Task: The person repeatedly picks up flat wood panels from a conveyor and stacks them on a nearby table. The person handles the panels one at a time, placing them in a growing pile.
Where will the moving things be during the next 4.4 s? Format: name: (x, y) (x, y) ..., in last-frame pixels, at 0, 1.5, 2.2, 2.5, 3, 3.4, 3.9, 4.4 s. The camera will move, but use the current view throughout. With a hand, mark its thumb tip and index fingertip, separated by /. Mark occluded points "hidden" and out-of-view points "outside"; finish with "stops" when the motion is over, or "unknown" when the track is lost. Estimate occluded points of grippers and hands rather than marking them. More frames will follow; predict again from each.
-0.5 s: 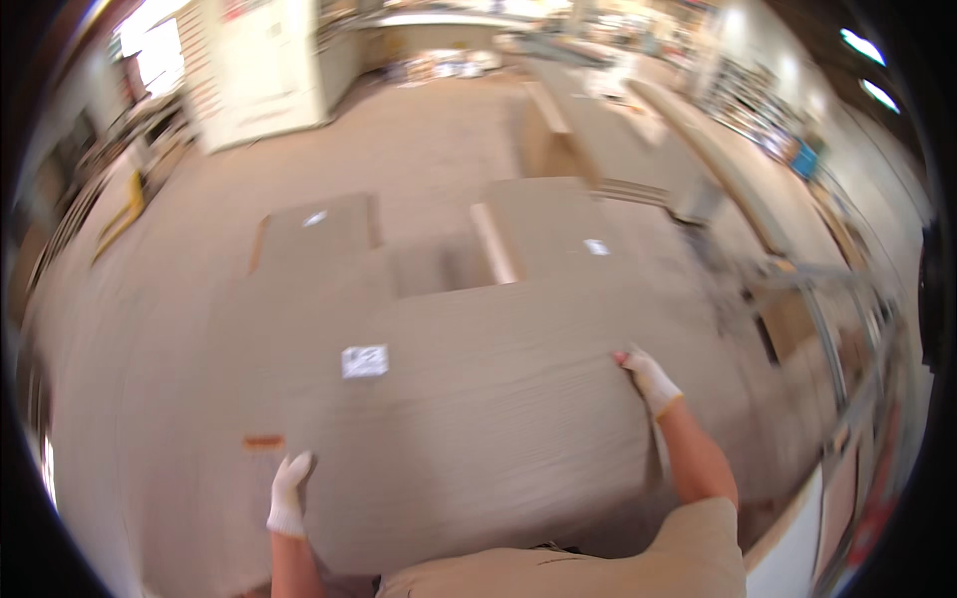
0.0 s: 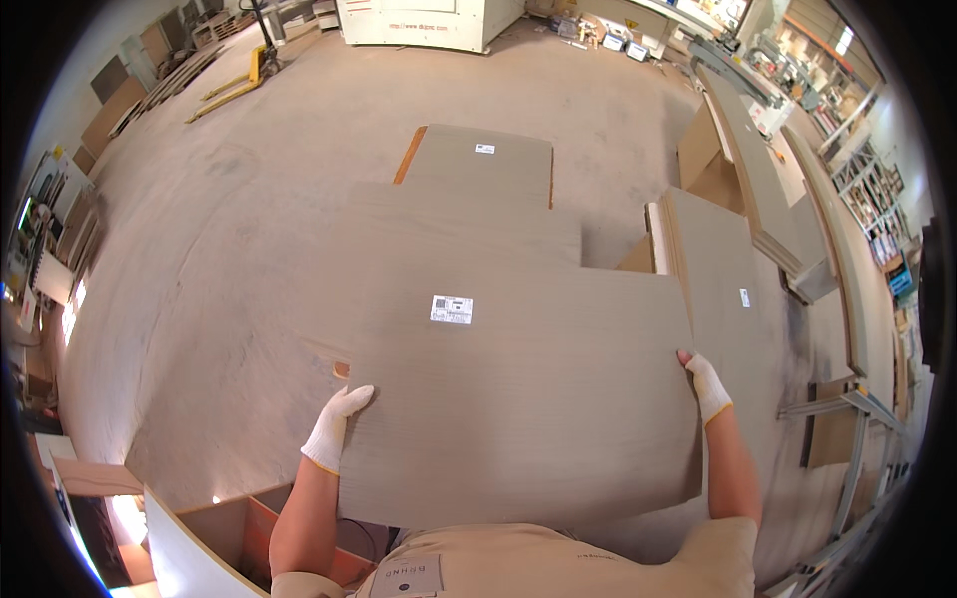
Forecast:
grey-brown wood panel with white label: (520, 392) (461, 302) (459, 255) (459, 255) (459, 255) hidden hidden hidden
left hand: (370, 389)/(380, 383) (309, 273)/(329, 281) (308, 248)/(294, 239) (541, 354)/(547, 327) (703, 492)/(715, 488) (749, 535)/(758, 535) (765, 553)/(770, 553) (785, 540)/(789, 539)
right hand: (683, 363)/(673, 353) (591, 322)/(592, 328) (575, 373)/(595, 351) (656, 529)/(677, 516) outside outside outside outside

